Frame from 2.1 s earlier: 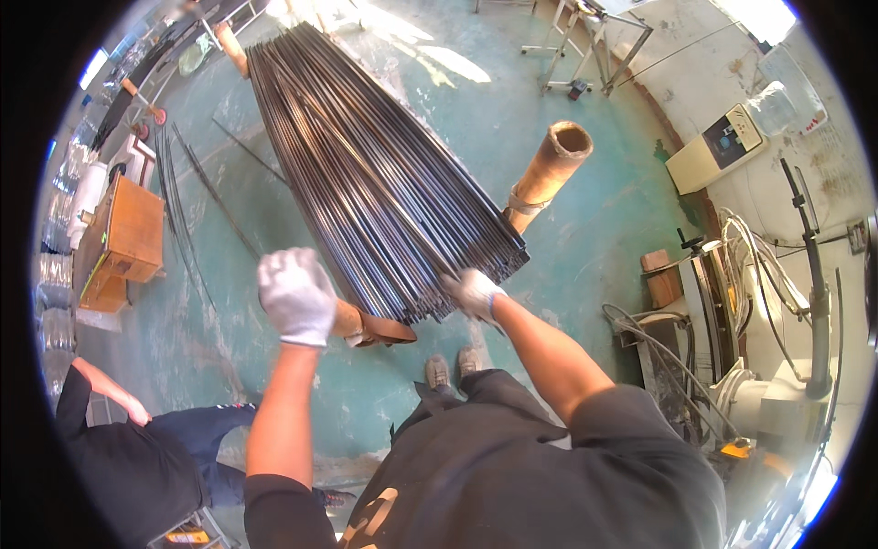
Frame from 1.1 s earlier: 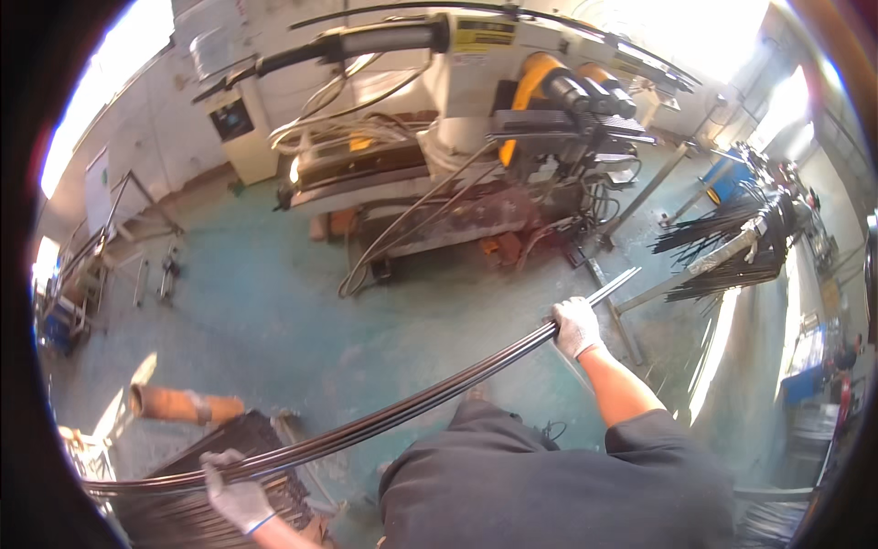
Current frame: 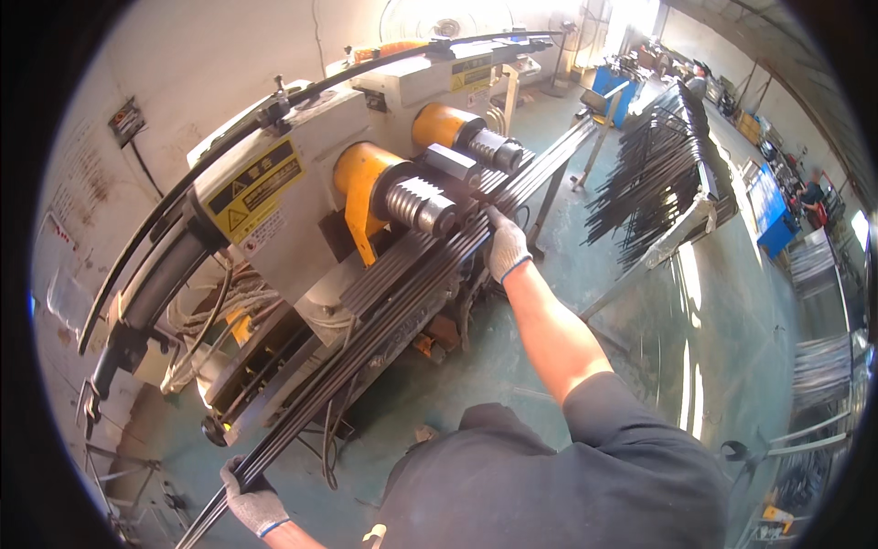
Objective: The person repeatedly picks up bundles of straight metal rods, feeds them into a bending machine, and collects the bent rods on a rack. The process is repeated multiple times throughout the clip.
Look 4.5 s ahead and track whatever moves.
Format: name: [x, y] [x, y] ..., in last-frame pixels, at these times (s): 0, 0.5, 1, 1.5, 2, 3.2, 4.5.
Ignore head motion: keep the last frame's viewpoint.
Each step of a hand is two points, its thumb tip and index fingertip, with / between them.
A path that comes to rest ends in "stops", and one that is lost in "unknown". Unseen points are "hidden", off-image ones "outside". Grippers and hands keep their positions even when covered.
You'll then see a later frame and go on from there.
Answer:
bundle of dark metal rods: [412, 285] [420, 271] [442, 255] [447, 250] [452, 254] [393, 285] [476, 271]
left hand: [219, 469]/[229, 460] [245, 396]/[255, 384] [233, 398]/[244, 384] [231, 417]/[232, 405] [276, 370]/[287, 355] [176, 506]/[180, 491] [328, 399]/[331, 395]
right hand: [496, 205]/[482, 206] [466, 199]/[465, 205] [460, 208]/[455, 210] [491, 213]/[479, 227] [473, 277]/[469, 286] [484, 385]/[498, 393] [498, 336]/[506, 337]

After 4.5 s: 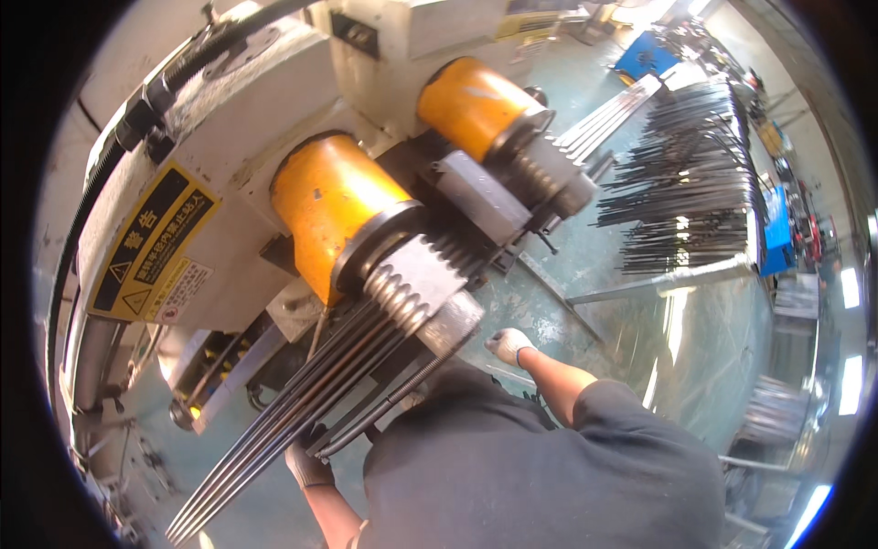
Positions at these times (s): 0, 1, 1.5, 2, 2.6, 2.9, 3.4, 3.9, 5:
bundle of dark metal rods: [473, 258] [455, 216] [445, 238] [447, 250] [439, 241] [436, 241] [432, 245] [427, 246] [428, 268]
left hand: [298, 426]/[300, 415] [212, 485]/[204, 461] unknown
right hand: [487, 343]/[495, 341] [519, 200]/[494, 201] [498, 198]/[483, 193] [492, 185]/[488, 174] [491, 191]/[481, 175] [486, 189]/[476, 176] [492, 179]/[483, 172] [489, 183]/[481, 177] [469, 206]/[467, 193]

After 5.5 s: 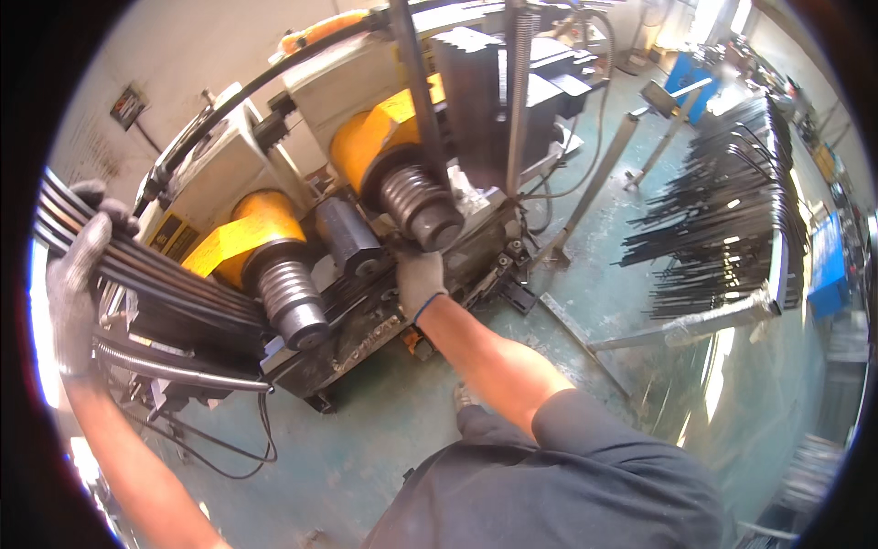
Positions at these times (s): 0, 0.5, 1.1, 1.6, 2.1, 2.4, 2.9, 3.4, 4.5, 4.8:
bundle of dark metal rods: [377, 281] [610, 389] [784, 291] [773, 236] [772, 216] [769, 202] [771, 203] [780, 212] hidden hidden
stack of U-shaped bent rods: [724, 206] [724, 206] [724, 206] [724, 206] [778, 189] [775, 183] [780, 184] [783, 178] [790, 168] [790, 168]
U-shaped bent metal rod: hidden hidden hidden [707, 133] [707, 133] [707, 133] [707, 133] [707, 133] [718, 150] [742, 163]
right hand: [384, 243]/[387, 234] [633, 351]/[630, 347] [779, 273]/[785, 269] [777, 220]/[780, 203] [776, 204]/[779, 190] [772, 192]/[775, 178] [771, 195]/[775, 179] [775, 220]/[778, 190] [790, 177]/[790, 179] [790, 189]/[789, 192]

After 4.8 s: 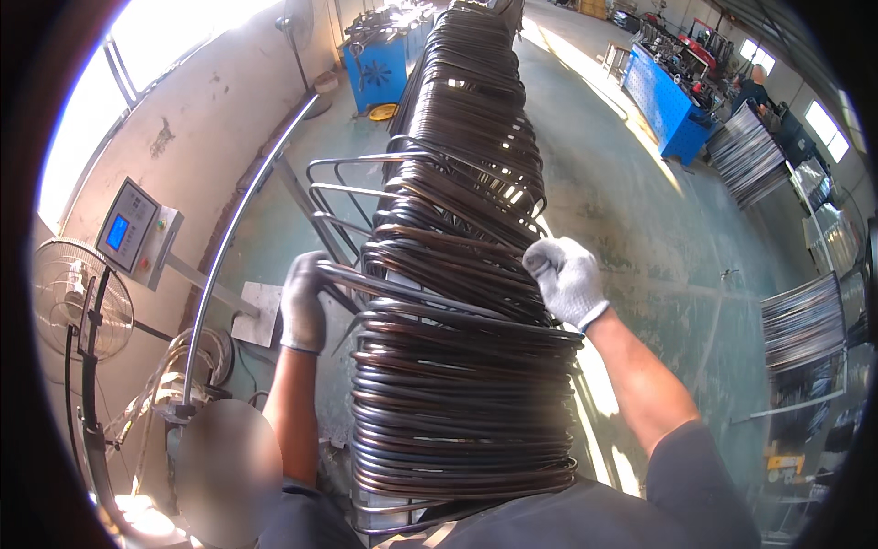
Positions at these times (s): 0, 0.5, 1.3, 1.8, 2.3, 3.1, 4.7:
stack of U-shaped bent rods: [464, 261] [464, 261] [464, 261] [464, 261] [486, 185] [539, 278] outside
U-shaped bent metal rod: [384, 288] [437, 300] hidden hidden hidden hidden hidden
U-shaped bent metal rod: [357, 226] [357, 226] [368, 200] [450, 195] hidden hidden hidden
U-shaped bent metal rod: [370, 159] [370, 159] [378, 164] [423, 153] [462, 167] hidden hidden
left hand: [321, 256]/[335, 250] [290, 205]/[301, 205] [301, 169]/[309, 174] [400, 155]/[402, 157] [400, 145]/[409, 151] [414, 237]/[393, 209] outside
right hand: [534, 248]/[535, 253] [543, 259]/[539, 242] [544, 258]/[547, 236] [539, 259]/[545, 240] [537, 262]/[543, 244] [502, 320]/[529, 265] [410, 458]/[398, 413]

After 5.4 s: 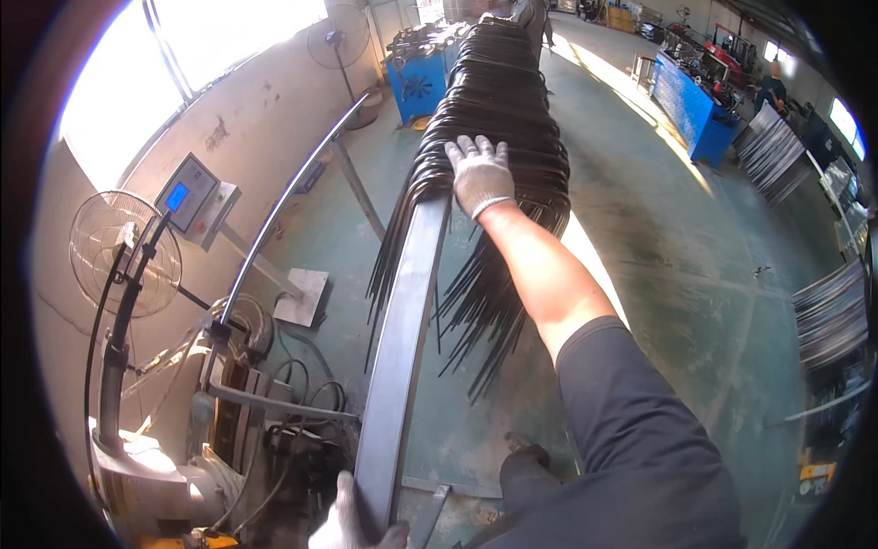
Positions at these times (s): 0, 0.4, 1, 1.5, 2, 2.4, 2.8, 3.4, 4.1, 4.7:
stack of U-shaped bent rods: [497, 124] [489, 88] [492, 122] stops
left hand: [397, 531]/[343, 477] [395, 529]/[344, 488] [418, 526]/[367, 491] outside outside unknown
right hand: [461, 163]/[452, 140] [474, 117]/[461, 95] [496, 372]/[494, 342] [496, 528]/[493, 518] outside outside unknown

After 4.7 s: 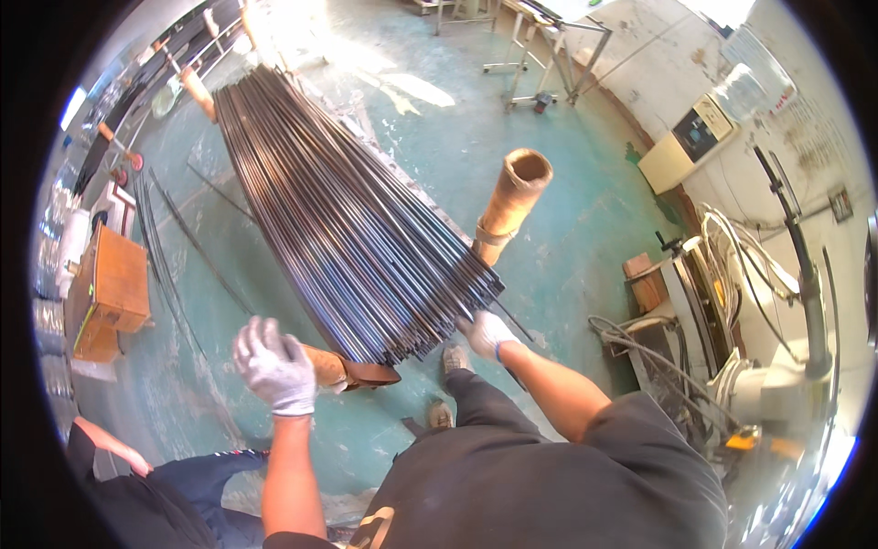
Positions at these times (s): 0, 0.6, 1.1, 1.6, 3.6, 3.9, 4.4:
bundle of dark metal rods: [391, 233] [500, 282] [501, 275] [507, 294] [747, 492] [771, 487] [768, 487]
left hand: [284, 337]/[272, 322] [286, 346]/[278, 338] [430, 349]/[428, 341] [500, 349]/[503, 356] [767, 347]/[764, 342] [757, 335]/[752, 343] [761, 372]/[757, 378]
right hand: [456, 322]/[473, 327] [534, 346]/[542, 345] [534, 338]/[535, 332] [505, 340]/[515, 342] [724, 528]/[722, 523] [750, 514]/[751, 510] [747, 495]/[746, 494]

